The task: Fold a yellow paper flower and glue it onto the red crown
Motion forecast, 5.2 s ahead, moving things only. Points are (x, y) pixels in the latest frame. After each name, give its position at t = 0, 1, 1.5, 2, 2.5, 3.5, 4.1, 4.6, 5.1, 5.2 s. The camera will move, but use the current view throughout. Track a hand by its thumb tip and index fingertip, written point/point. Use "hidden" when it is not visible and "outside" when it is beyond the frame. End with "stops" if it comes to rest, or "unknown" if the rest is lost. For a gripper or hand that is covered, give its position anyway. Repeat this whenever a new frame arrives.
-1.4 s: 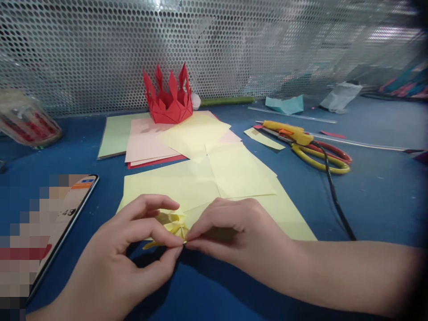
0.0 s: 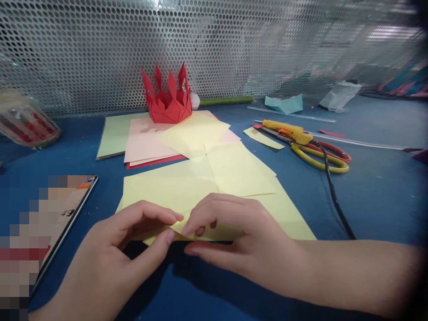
folded yellow paper flower: (174, 230) (184, 230) (184, 232) (175, 226) (173, 225) (172, 226) (173, 227) (176, 238) (172, 235) (173, 234)
left hand: (175, 232)/(182, 228) (168, 239)/(179, 243) (179, 238)/(179, 240) (169, 237)/(173, 249) (169, 234)/(174, 243) (167, 237)/(176, 249) (169, 234)/(177, 246) (168, 241)/(175, 258) (177, 237)/(185, 213) (175, 238)/(184, 215)
right hand: (185, 248)/(182, 240) (187, 243)/(187, 248) (188, 243)/(188, 245) (185, 238)/(182, 239) (185, 235)/(179, 234) (184, 237)/(185, 240) (189, 231)/(185, 242) (201, 240)/(190, 258) (186, 237)/(185, 242) (187, 232)/(187, 241)

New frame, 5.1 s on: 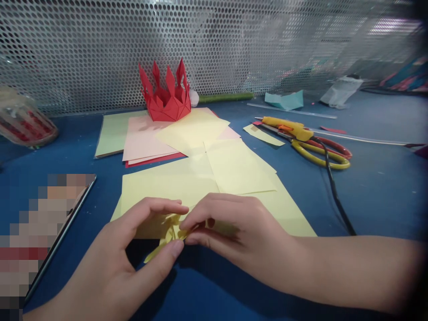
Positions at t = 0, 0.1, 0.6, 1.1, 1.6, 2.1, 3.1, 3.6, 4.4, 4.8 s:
folded yellow paper flower: (171, 234) (172, 233) (174, 240) (166, 240) (175, 250) (177, 263) (178, 263) (178, 259) (176, 258) (182, 256)
left hand: (176, 236)/(184, 212) (174, 236)/(183, 213) (181, 242)/(193, 212) (178, 254)/(184, 213) unknown
right hand: (184, 236)/(184, 240) (186, 230)/(186, 239) (193, 226)/(196, 252) (190, 223)/(192, 231) (200, 215)/(195, 228) (190, 237)/(183, 237) (194, 243)/(191, 255) (192, 234)/(194, 243) (198, 234)/(215, 248) (197, 241)/(218, 257)

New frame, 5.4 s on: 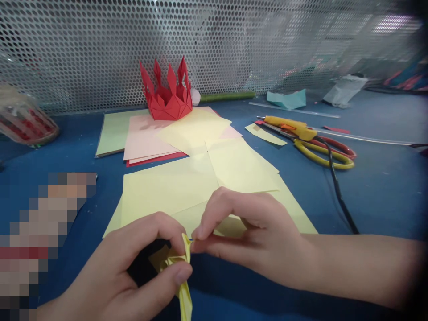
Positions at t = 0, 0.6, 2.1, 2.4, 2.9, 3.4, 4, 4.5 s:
folded yellow paper flower: (181, 262) (175, 253) (187, 270) (187, 274) (187, 279) (184, 270) (186, 276) (183, 276)
left hand: (184, 254)/(183, 263) (180, 242)/(184, 247) (178, 240)/(184, 241) (183, 234)/(185, 249) (181, 236)/(180, 260) (184, 235)/(185, 244) (184, 240)/(185, 255) (187, 243)/(188, 246)
right hand: (191, 247)/(202, 243) (193, 241)/(191, 246) (198, 236)/(211, 246) (190, 244)/(198, 241) (188, 251)/(194, 242) (192, 243)/(200, 237) (200, 248)/(219, 247) (211, 240)/(229, 251)

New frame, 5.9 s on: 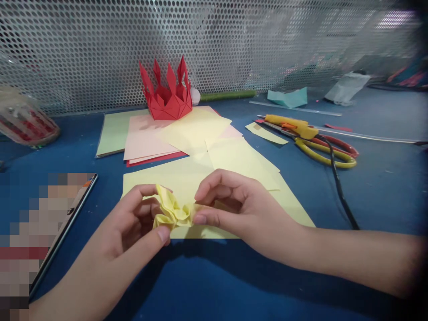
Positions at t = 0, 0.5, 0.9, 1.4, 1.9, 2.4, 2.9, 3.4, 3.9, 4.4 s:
folded yellow paper flower: (171, 212) (170, 227) (176, 243) (173, 252) (174, 266) (173, 269) (171, 275) (169, 281) (173, 294) (173, 318)
left hand: (173, 221)/(172, 200) (178, 228)/(172, 207) (184, 233)/(187, 233) (180, 229)/(178, 246) (185, 244)/(176, 238) (189, 239)/(188, 241) (188, 247)/(187, 250) (189, 254)/(186, 255) (195, 278)/(179, 260) (203, 290)/(200, 287)
right hand: (186, 228)/(199, 202) (196, 216)/(186, 213) (188, 228)/(186, 223) (196, 246)/(184, 250) (199, 243)/(180, 244) (194, 269)/(186, 253) (196, 254)/(180, 248) (201, 275)/(183, 270) (205, 292)/(193, 289) outside

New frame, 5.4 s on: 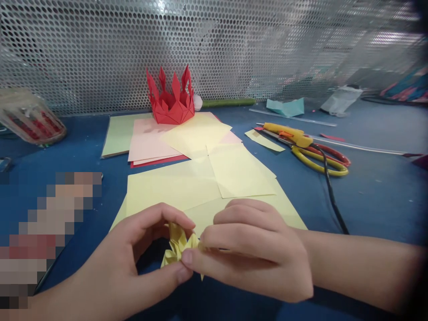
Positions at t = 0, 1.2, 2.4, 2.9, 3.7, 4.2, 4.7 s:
folded yellow paper flower: (178, 246) (178, 226) (178, 233) (180, 230) stops
left hand: (191, 263)/(192, 233) (180, 235)/(188, 219) (191, 229)/(186, 210) (189, 233)/(186, 213) (181, 240)/(189, 226) (187, 234)/(187, 217) (182, 237)/(188, 225)
right hand: (194, 249)/(197, 258) (197, 223)/(198, 231) (200, 223)/(196, 242) (198, 231)/(199, 236) (197, 230)/(201, 231) (194, 229)/(201, 226) (194, 232)/(195, 220)

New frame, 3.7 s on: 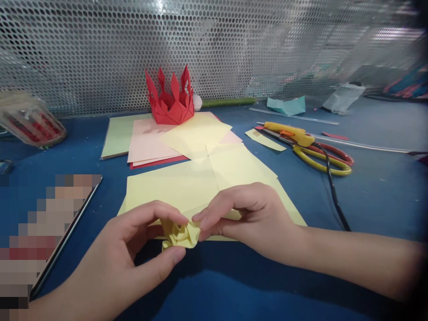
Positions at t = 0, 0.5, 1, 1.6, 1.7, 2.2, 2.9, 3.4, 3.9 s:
left hand: (181, 243)/(189, 228) (186, 237)/(186, 219) (181, 240)/(188, 227) (179, 238)/(188, 224) (179, 236)/(188, 224) (178, 240)/(187, 228) (183, 246)/(187, 229) (189, 256)/(188, 230) (183, 241)/(185, 225)
right hand: (196, 233)/(200, 234) (193, 231)/(201, 228) (193, 235)/(195, 223) (190, 230)/(186, 217) (190, 231)/(186, 221) (193, 233)/(187, 224) (194, 241)/(188, 236) (195, 247)/(193, 247) (192, 233)/(184, 236)

